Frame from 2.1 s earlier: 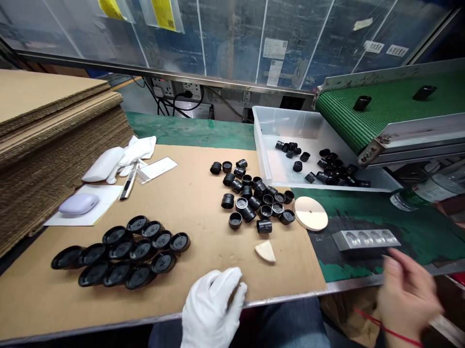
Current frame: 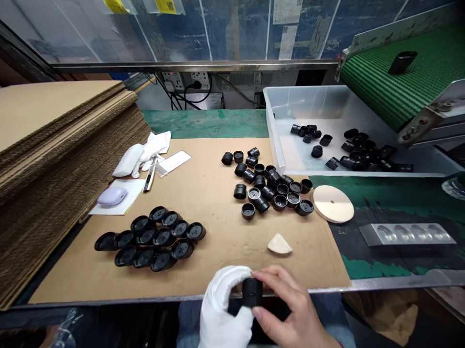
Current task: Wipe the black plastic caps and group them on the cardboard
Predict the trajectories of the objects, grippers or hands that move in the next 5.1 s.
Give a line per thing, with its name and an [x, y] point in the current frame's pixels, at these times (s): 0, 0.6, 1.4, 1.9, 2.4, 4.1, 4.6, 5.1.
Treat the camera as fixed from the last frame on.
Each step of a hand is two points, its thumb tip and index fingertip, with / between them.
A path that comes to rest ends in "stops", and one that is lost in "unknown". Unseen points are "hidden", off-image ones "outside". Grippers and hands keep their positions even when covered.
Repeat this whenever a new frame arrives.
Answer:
cream wedge-shaped wiping pad: [280, 245] [280, 245] [278, 246] [281, 269] [270, 290] [257, 290] [234, 304] [239, 303]
black plastic cap: [252, 292] [249, 287] [249, 280] [254, 280] [256, 281] [248, 279] [244, 278] [241, 276]
left hand: [243, 296]/[246, 278] [248, 288]/[243, 272] [243, 277]/[243, 268] [243, 280]/[252, 266] [250, 282]/[254, 269] [249, 278]/[245, 264] unknown
right hand: [260, 307]/[252, 277] [261, 304]/[259, 276] [281, 248]/[277, 230] [287, 274]/[276, 266] [274, 292]/[262, 290] [258, 289]/[249, 290] [241, 299]/[232, 300] [239, 300]/[230, 301]

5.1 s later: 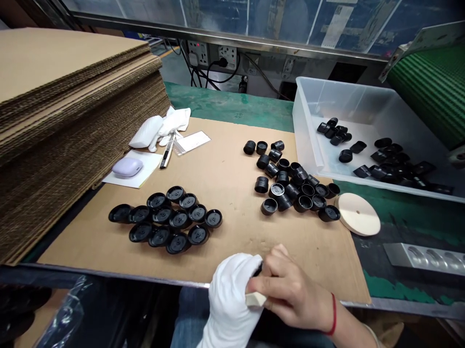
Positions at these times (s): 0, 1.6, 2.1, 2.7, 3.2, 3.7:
cream wedge-shaped wiping pad: [255, 300] [317, 244] stops
black plastic cap: [256, 272] [265, 282] [281, 340] [276, 313] [260, 243] [214, 236]
black plastic cap: [270, 207] [270, 207] [270, 207] [270, 207] [270, 207] [265, 217]
left hand: [260, 275]/[254, 261] [255, 280]/[264, 265] unknown
right hand: [260, 299]/[248, 297] [313, 269]/[310, 238] outside/[272, 299] [308, 292]/[283, 293] [261, 259]/[256, 236] [270, 228]/[262, 225]

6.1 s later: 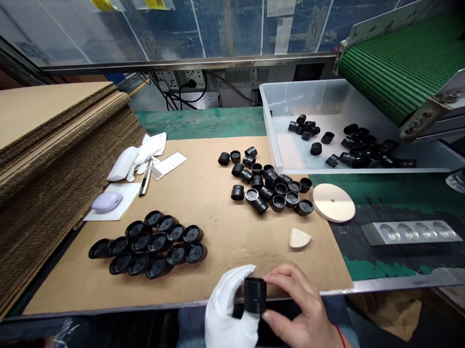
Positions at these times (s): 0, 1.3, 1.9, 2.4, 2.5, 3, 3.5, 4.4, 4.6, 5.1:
cream wedge-shaped wiping pad: [299, 239] [293, 284] [266, 289] [249, 303] [261, 294] [266, 290] [236, 311] [253, 303] [260, 295] [231, 304]
black plastic cap: [254, 295] [250, 283] [250, 281] [250, 281] [251, 281] [250, 282] [247, 278] [249, 283] [248, 284] [237, 281]
right hand: [268, 313]/[265, 283] [290, 288]/[281, 274] [274, 285]/[265, 283] [252, 302]/[244, 301] [258, 297]/[250, 291] [271, 283]/[264, 283] [247, 310]/[234, 317] [259, 300]/[246, 297] [265, 298]/[254, 290] [239, 303]/[231, 300]

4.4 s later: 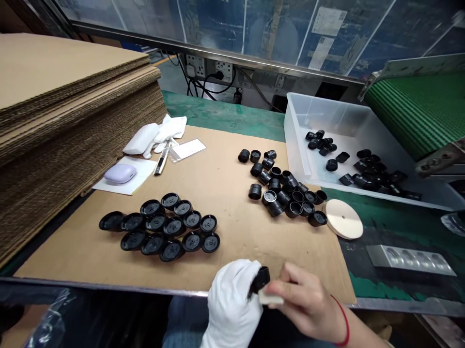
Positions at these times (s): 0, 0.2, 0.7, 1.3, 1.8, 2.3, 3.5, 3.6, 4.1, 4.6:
cream wedge-shaped wiping pad: [270, 299] [277, 293] [248, 297] [247, 302] [249, 300] [244, 297] [318, 255] stops
black plastic cap: [260, 280] [259, 281] [248, 276] [251, 277] [250, 277] [249, 272] [268, 253] [250, 245] [226, 228] [226, 228]
black plastic cap: [255, 191] [255, 191] [255, 191] [255, 191] [255, 191] [255, 191] [255, 191] [255, 191] [246, 201] [270, 306]
left hand: [256, 280]/[254, 266] [250, 278]/[256, 261] [246, 278]/[247, 269] [250, 281]/[247, 269] [254, 284]/[245, 268] [247, 277]/[246, 277] [236, 294]/[238, 277] [233, 294]/[235, 278] [233, 289]/[232, 273] [265, 300]/[268, 285]
right hand: [274, 298]/[262, 292] [279, 296]/[269, 287] [254, 298]/[245, 293] [251, 304]/[243, 300] [256, 298]/[244, 293] [247, 299]/[237, 298] [263, 274]/[257, 243] [252, 262]/[245, 233] [250, 207]/[248, 204] [297, 280]/[277, 292]

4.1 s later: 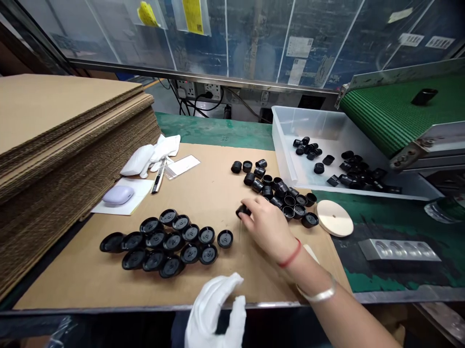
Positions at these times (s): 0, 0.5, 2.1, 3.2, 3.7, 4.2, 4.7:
cream wedge-shaped wiping pad: [311, 252] [311, 252] [258, 310] [274, 279] [278, 282] [278, 275] [272, 281]
black plastic cap: [243, 211] [272, 312] hidden [263, 292] [267, 291] [264, 293] [260, 296]
left hand: [235, 298]/[233, 282] [267, 305]/[268, 290] unknown
right hand: [246, 216]/[244, 213] [295, 282]/[278, 297] [265, 313]/[255, 310] [273, 286]/[266, 282] [278, 284]/[270, 280] [282, 282]/[275, 275] [269, 297]/[258, 290]

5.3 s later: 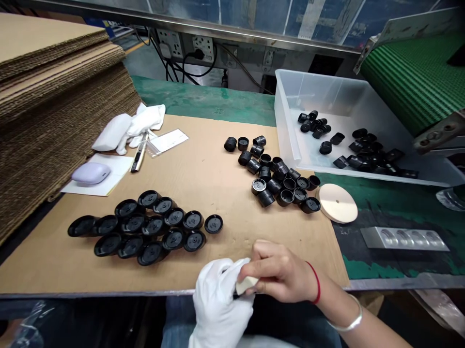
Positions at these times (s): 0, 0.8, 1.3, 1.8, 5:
cream wedge-shaped wiping pad: [246, 284] [278, 267] [272, 289] [250, 303] hidden
black plastic cap: [241, 291] [252, 279] [255, 280] [253, 275] [248, 199]
left hand: [244, 276]/[245, 265] [240, 274]/[246, 263] [246, 274]/[252, 263] [254, 279]/[250, 266] unknown
right hand: [255, 293]/[244, 282] [281, 272]/[271, 265] [278, 286]/[266, 283] [256, 300]/[244, 298] [226, 193]/[223, 191]

